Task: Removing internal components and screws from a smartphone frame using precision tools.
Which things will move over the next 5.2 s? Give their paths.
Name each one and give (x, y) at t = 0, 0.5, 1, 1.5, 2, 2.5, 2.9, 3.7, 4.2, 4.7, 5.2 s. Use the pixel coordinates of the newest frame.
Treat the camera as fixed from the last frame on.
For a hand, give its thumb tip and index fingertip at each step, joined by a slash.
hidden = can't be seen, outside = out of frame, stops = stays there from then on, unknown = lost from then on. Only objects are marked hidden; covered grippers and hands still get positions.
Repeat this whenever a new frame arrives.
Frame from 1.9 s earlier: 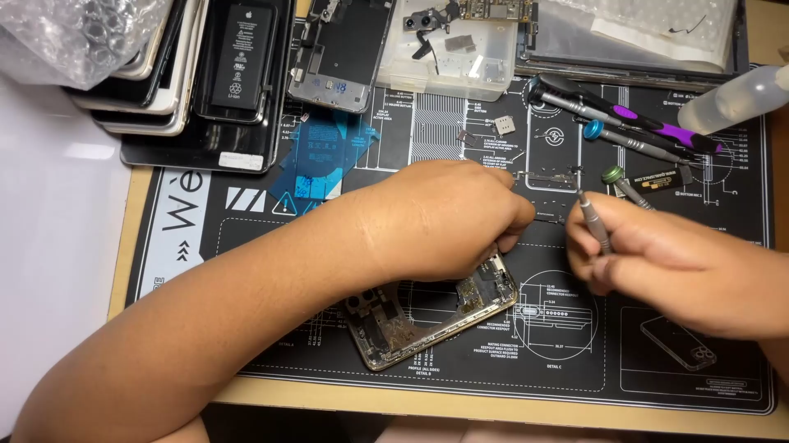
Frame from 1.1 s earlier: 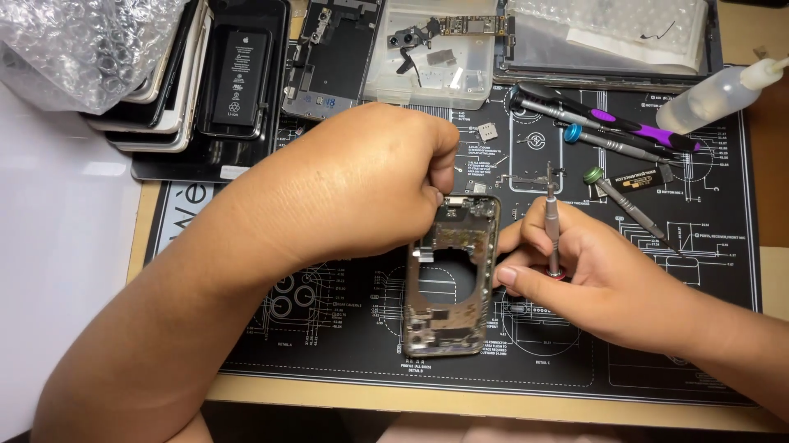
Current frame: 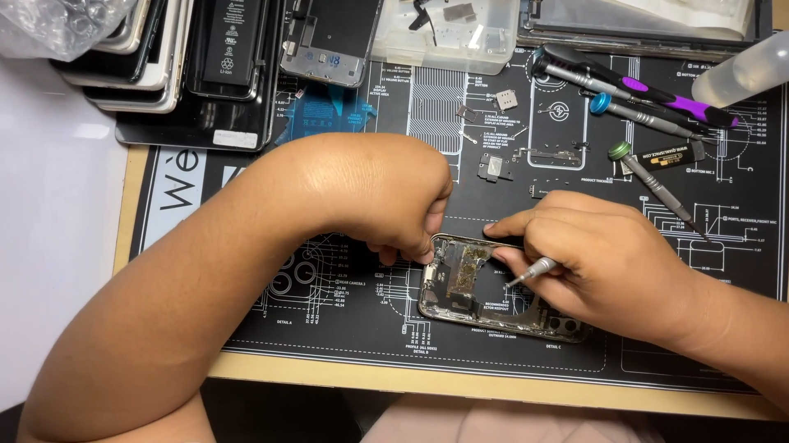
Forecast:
open smartphone frame: (504, 292) (502, 288) (499, 291) (497, 292) (499, 292) (498, 293) (497, 294) (498, 297) (492, 300) stops
red-capped silver screwdriver: (542, 266) (532, 259) (485, 271) (479, 271) (478, 271) (474, 272) (472, 273) (469, 274) (466, 273) stops
left hand: (421, 257)/(415, 254) (416, 262)/(400, 261) (416, 282)/(421, 240) stops
right hand: (501, 258)/(555, 267) (524, 257)/(560, 261) (503, 278)/(474, 246) (501, 281)/(468, 246) (498, 281)/(467, 244) (494, 283)/(466, 248) (495, 285)/(471, 251) (493, 289)/(476, 259) (482, 288)/(477, 265) (480, 287)/(478, 269) (488, 286)/(468, 258)

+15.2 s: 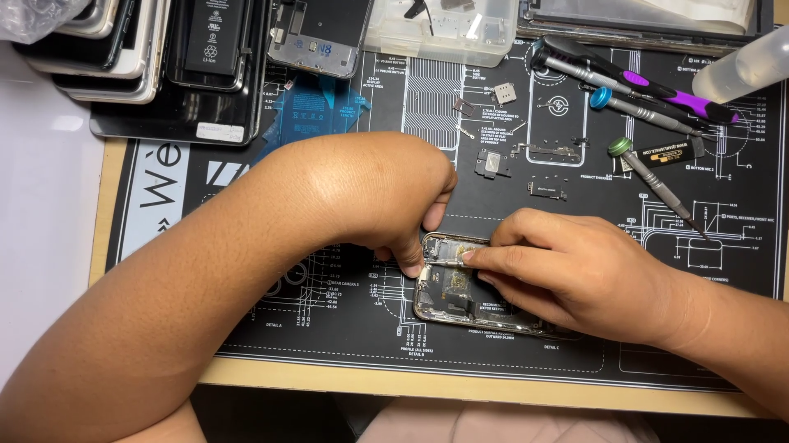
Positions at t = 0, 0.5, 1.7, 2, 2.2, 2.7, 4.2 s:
open smartphone frame: (497, 290) (497, 291) (480, 305) (478, 306) (474, 305) (469, 301) (468, 300)
red-capped silver screwdriver: (459, 265) (459, 266) (459, 286) (460, 287) (458, 288) (447, 289) (443, 288)
left hand: (411, 283)/(419, 237) (408, 283)/(419, 236) (410, 282)/(417, 237) (411, 280)/(417, 236) (410, 282)/(419, 235) (399, 301)/(422, 232) (399, 300)/(407, 236)
right hand: (493, 281)/(471, 256) (491, 281)/(471, 258) (488, 302)/(468, 274) (487, 306)/(468, 277) (481, 303)/(465, 275) (479, 308)/(459, 281) (476, 310)/(457, 283)

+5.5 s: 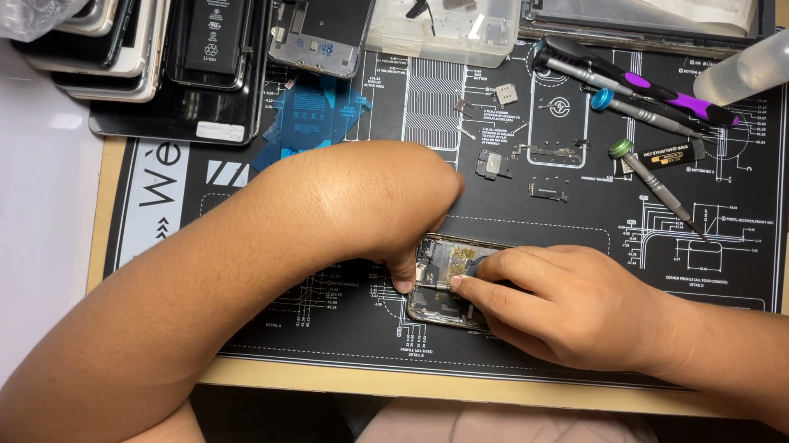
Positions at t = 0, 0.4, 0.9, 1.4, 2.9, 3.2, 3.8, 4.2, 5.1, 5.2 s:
open smartphone frame: (473, 299) (485, 297) (497, 286) (498, 287) (498, 288) (498, 287) (497, 288) (498, 288) (493, 296) (493, 297)
red-capped silver screwdriver: (446, 287) (457, 284) (582, 175) (599, 162) (592, 162) (594, 160) (592, 163) (611, 191) (519, 295) (514, 295)
left hand: (399, 299)/(407, 242) (400, 299)/(406, 244) (400, 298)/(404, 238) (398, 297)/(402, 244) (387, 293)/(461, 174) (388, 290)/(461, 179) (388, 291)/(458, 183) (386, 287)/(468, 175) (391, 292)/(468, 172) (391, 292)/(470, 172)
right hand: (484, 312)/(460, 282) (494, 306)/(471, 276) (583, 194)/(605, 187) (607, 152)/(581, 157) (592, 152)/(568, 159) (595, 151)/(571, 158) (591, 154)/(566, 161) (627, 181)/(587, 184) (526, 312)/(481, 285) (519, 312)/(479, 286)

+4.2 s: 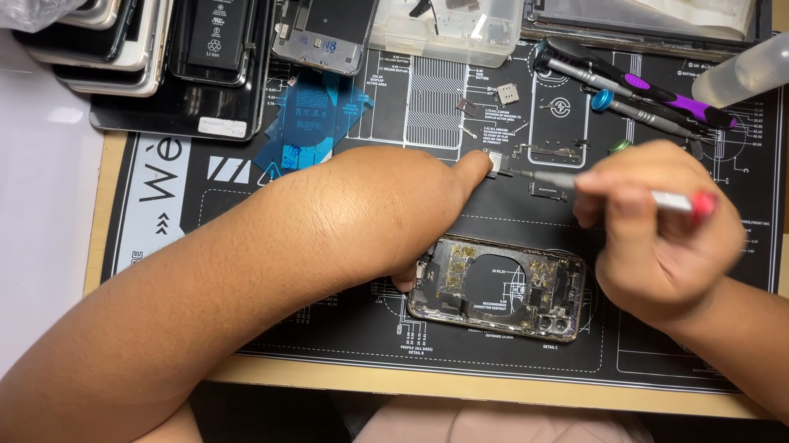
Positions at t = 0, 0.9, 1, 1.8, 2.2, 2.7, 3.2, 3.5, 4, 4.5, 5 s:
red-capped silver screwdriver: (610, 191) (519, 293) (513, 293) (603, 257) (642, 122) (638, 111) (607, 151) (599, 155) (619, 145) (691, 217) (535, 319)
right hand: (626, 181)/(586, 184) (525, 310)/(481, 283) (519, 310)/(478, 284) (631, 276)/(573, 243) (643, 103)/(639, 110) (644, 87)/(637, 101) (581, 133)/(554, 138) (571, 138)/(552, 138) (596, 123)/(562, 129) (677, 206)/(625, 171) (504, 340)/(485, 313)

